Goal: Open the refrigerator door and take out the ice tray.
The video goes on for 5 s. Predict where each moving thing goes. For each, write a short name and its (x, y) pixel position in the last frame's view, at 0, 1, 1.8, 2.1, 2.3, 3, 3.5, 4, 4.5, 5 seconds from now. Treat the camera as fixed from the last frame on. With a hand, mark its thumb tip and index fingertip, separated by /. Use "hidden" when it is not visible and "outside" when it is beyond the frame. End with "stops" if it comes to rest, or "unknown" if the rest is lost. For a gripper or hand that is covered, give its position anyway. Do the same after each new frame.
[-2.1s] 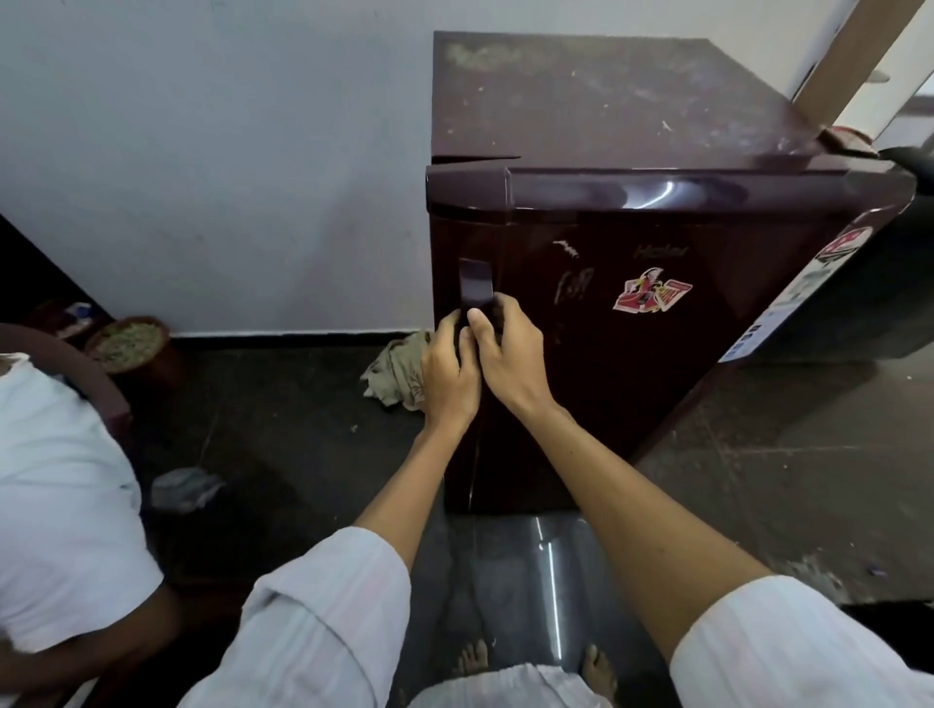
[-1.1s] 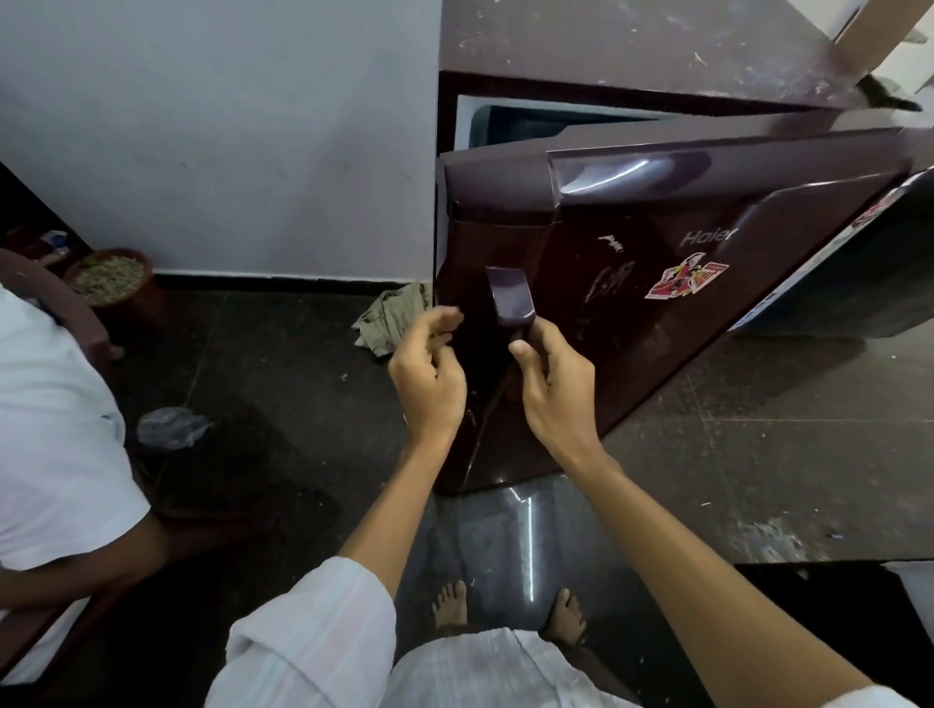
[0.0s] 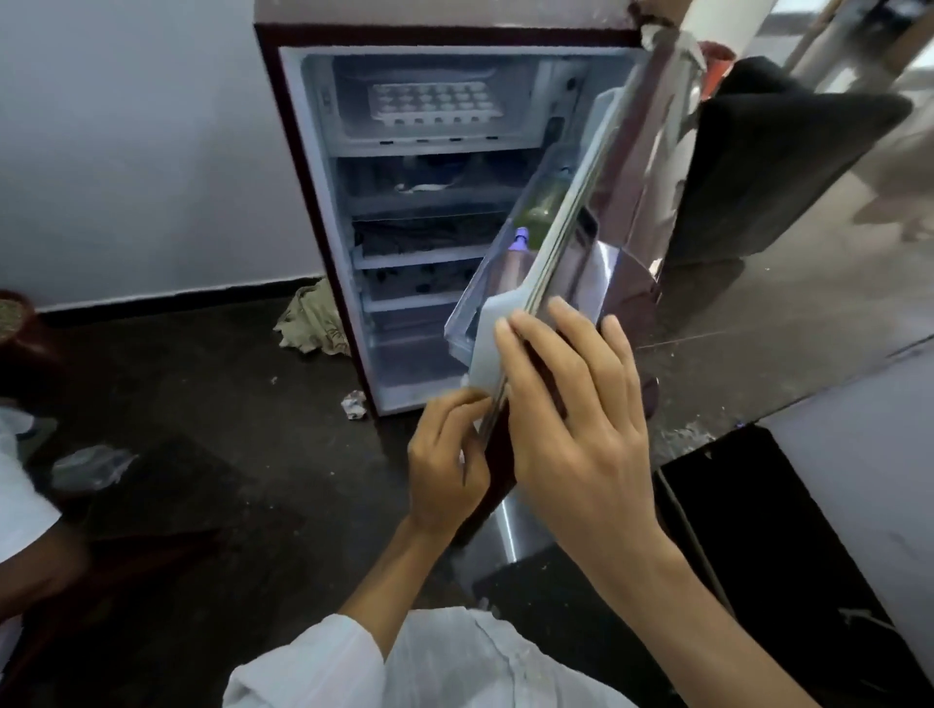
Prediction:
maroon refrigerator door: (576, 270) (669, 344) (688, 337) stops
white ice tray: (433, 102) (433, 102) (433, 102) (433, 102) (433, 102) (433, 102) (433, 102) (445, 105) (468, 147) (487, 232)
left hand: (472, 412)/(485, 403) (867, 452)/outside (807, 369)/(849, 309) (642, 315)/(661, 262) (552, 279)/(557, 226) (432, 157)/(420, 125) (403, 109)/(386, 92) (396, 111)/(398, 136) (409, 165)/(386, 151) (424, 230)/(420, 215)
right hand: (530, 373)/(526, 321) outside (882, 351)/outside (668, 319)/(704, 270) (573, 286)/(610, 237) (483, 164)/(508, 120) (479, 113)/(495, 94) (499, 103)/(499, 123) (526, 152)/(537, 143) (555, 253)/(557, 252)

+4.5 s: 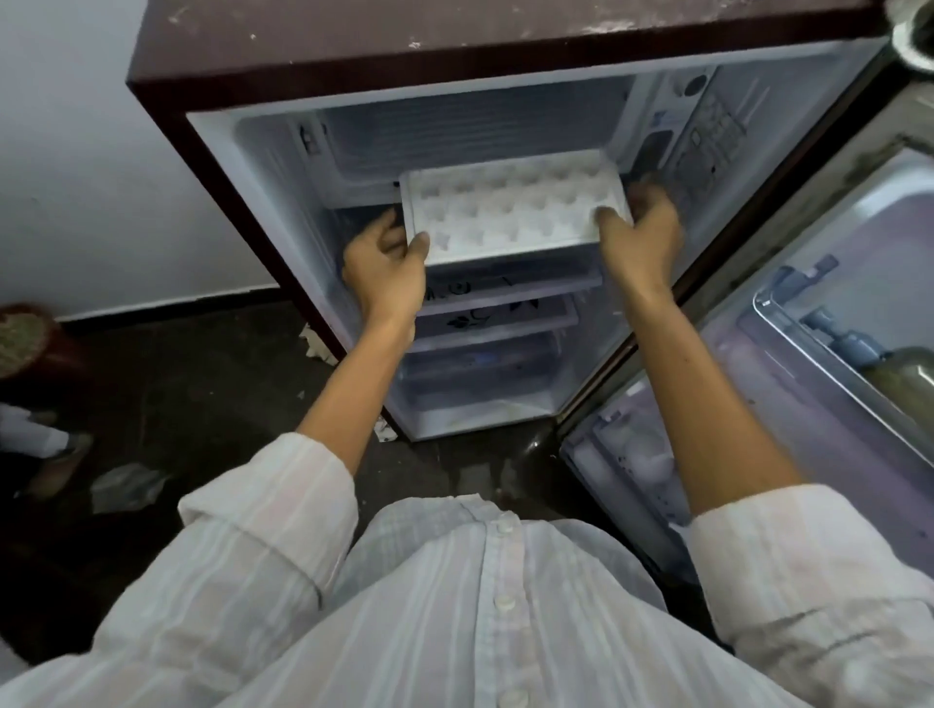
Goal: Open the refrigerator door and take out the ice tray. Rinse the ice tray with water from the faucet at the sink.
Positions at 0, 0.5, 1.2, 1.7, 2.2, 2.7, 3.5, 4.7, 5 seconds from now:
white ice tray: (514, 206) (541, 350) (680, 623) outside outside hidden hidden hidden hidden
left hand: (424, 239)/(391, 214) (447, 337)/(441, 320) (601, 510)/(596, 496) outside outside unknown
right hand: (605, 211)/(622, 189) (646, 384)/(647, 373) outside outside outside unknown

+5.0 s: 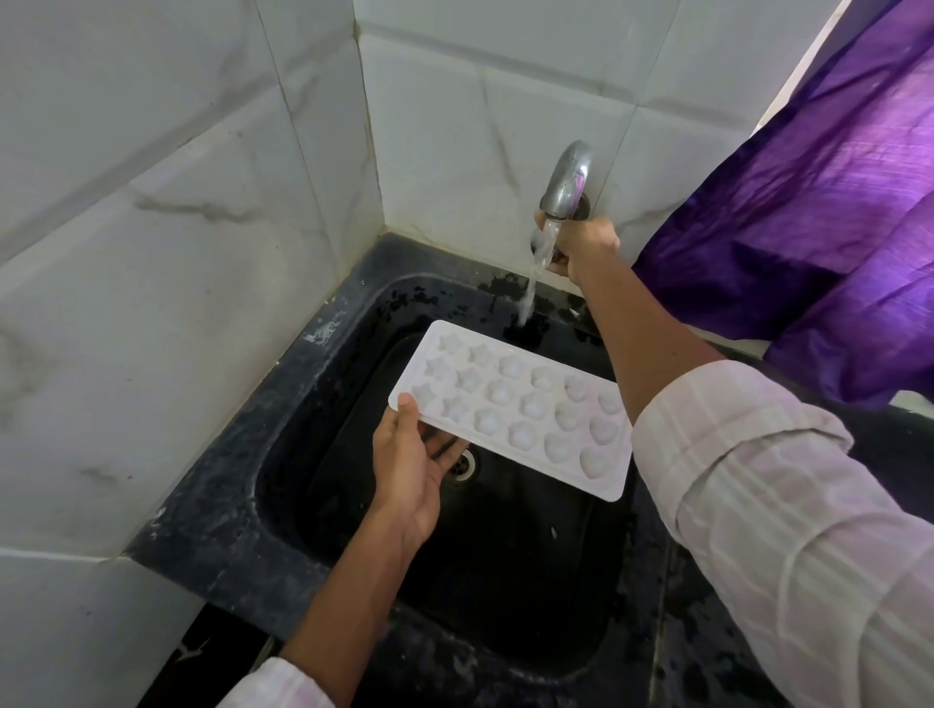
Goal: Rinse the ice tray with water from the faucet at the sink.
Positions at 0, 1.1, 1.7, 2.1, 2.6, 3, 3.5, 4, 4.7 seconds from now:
white ice tray: (514, 409) (518, 377) (512, 392) (518, 393) (518, 390) (519, 389) stops
left hand: (408, 395)/(432, 385) (437, 377)/(453, 365) (422, 384)/(438, 375) (427, 386)/(445, 376) (429, 384)/(448, 372) (429, 382)/(448, 371) (430, 384)/(449, 376) (431, 379)/(451, 369) (444, 381)/(458, 376)
right hand: (532, 221)/(554, 235) (534, 337)/(519, 342) (545, 238)/(542, 232) (536, 232)/(540, 225) (537, 231)/(541, 227) (540, 232)/(542, 226) (544, 232)/(544, 224) (542, 230)/(540, 232) (471, 376)/(473, 345)

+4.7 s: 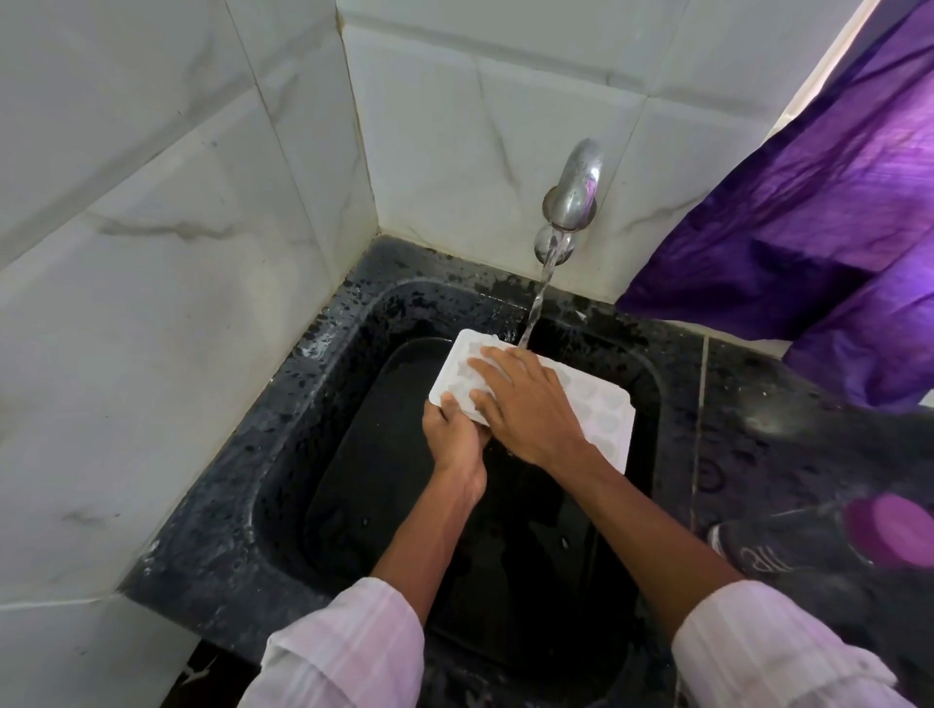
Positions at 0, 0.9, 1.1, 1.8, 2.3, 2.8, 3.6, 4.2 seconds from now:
white ice tray: (533, 401) (512, 401) (516, 400) (527, 397) (526, 398) (528, 397) (528, 393) (518, 380)
left hand: (447, 397)/(462, 390) (435, 393)/(446, 382) (435, 393)/(446, 382) (442, 390)/(458, 377) (441, 391)/(455, 377) (442, 391)/(455, 378) (443, 388)/(457, 375) (438, 385)/(446, 369)
right hand: (476, 392)/(476, 357) (562, 311)/(550, 316) (560, 229)/(545, 255) (548, 234)/(556, 248) (550, 234)/(555, 248) (549, 233)/(557, 247) (551, 236)/(547, 246) (476, 381)/(485, 341)

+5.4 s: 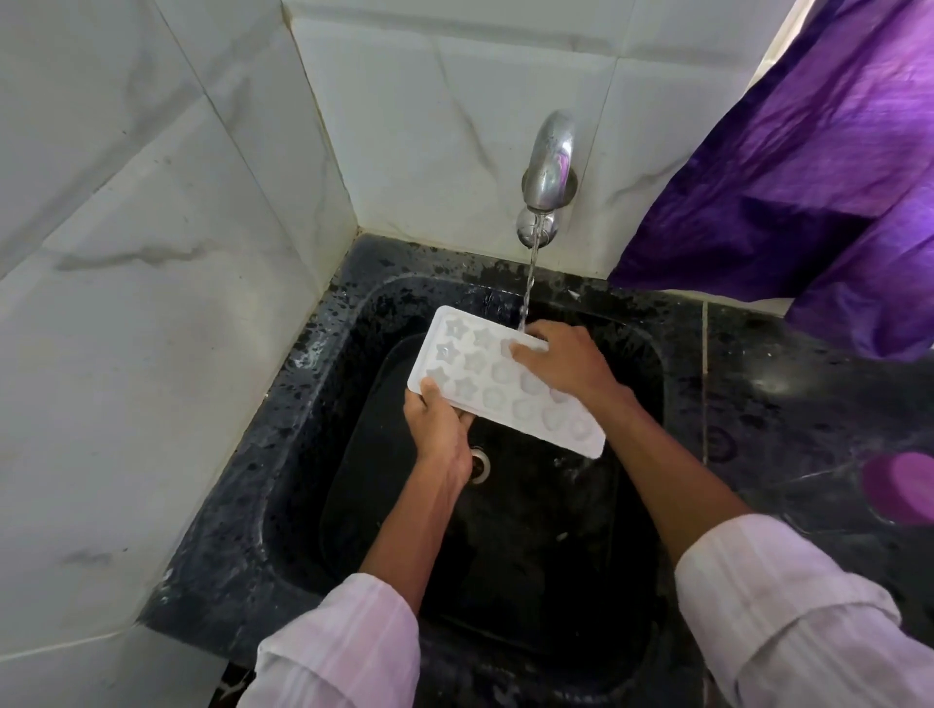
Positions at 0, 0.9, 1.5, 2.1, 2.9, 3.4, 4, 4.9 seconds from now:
white ice tray: (509, 381) (484, 359) (484, 352) (522, 361) (500, 352) (497, 361) (489, 362) (483, 362)
left hand: (428, 382)/(438, 369) (476, 372)/(463, 342) (458, 362)/(455, 343) (485, 368)/(490, 353) (462, 360)/(466, 344) (453, 370)/(456, 351) (447, 370)/(448, 351) (434, 368)/(436, 350)
right hand: (508, 346)/(521, 345) (503, 341)/(501, 361) (486, 352)/(481, 334) (497, 345)/(514, 334) (489, 340)/(505, 323) (487, 353)/(514, 335) (481, 359)/(505, 333) (491, 351)/(521, 331)

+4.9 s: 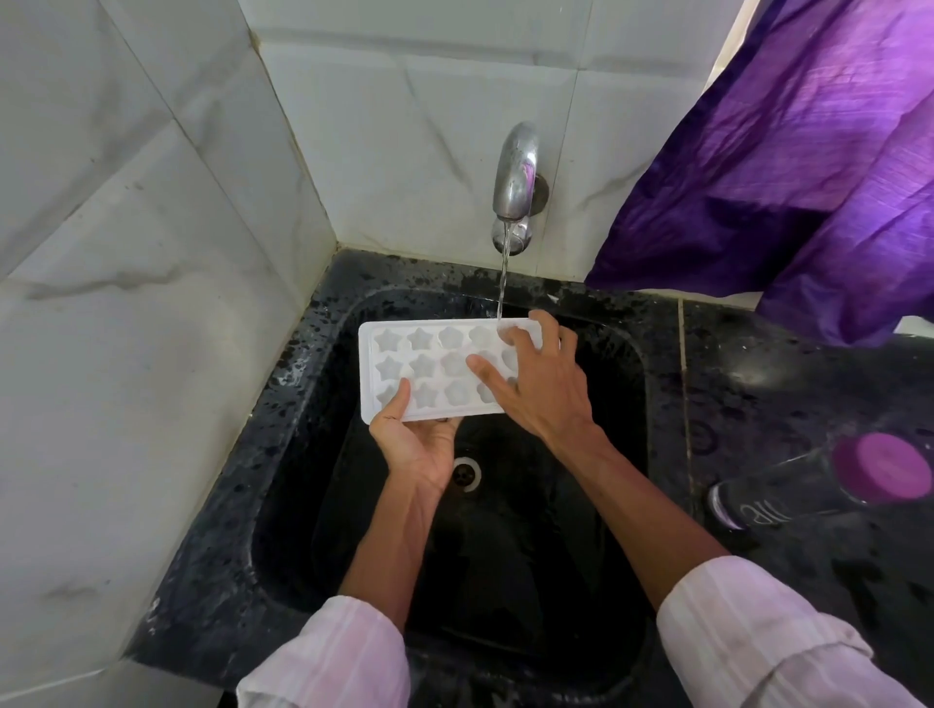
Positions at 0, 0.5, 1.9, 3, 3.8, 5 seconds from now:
white ice tray: (467, 369) (462, 370) (428, 374) (438, 372) (429, 364) (423, 363)
left hand: (418, 379)/(420, 361) (412, 380)/(415, 362) (383, 378)/(395, 366) (419, 385)/(411, 372) (414, 376)/(407, 365) (411, 375)/(399, 365)
right hand: (474, 358)/(503, 337) (475, 357)/(501, 338) (512, 352)/(508, 341) (504, 337)/(512, 344) (491, 343)/(496, 346) (499, 337)/(526, 313)

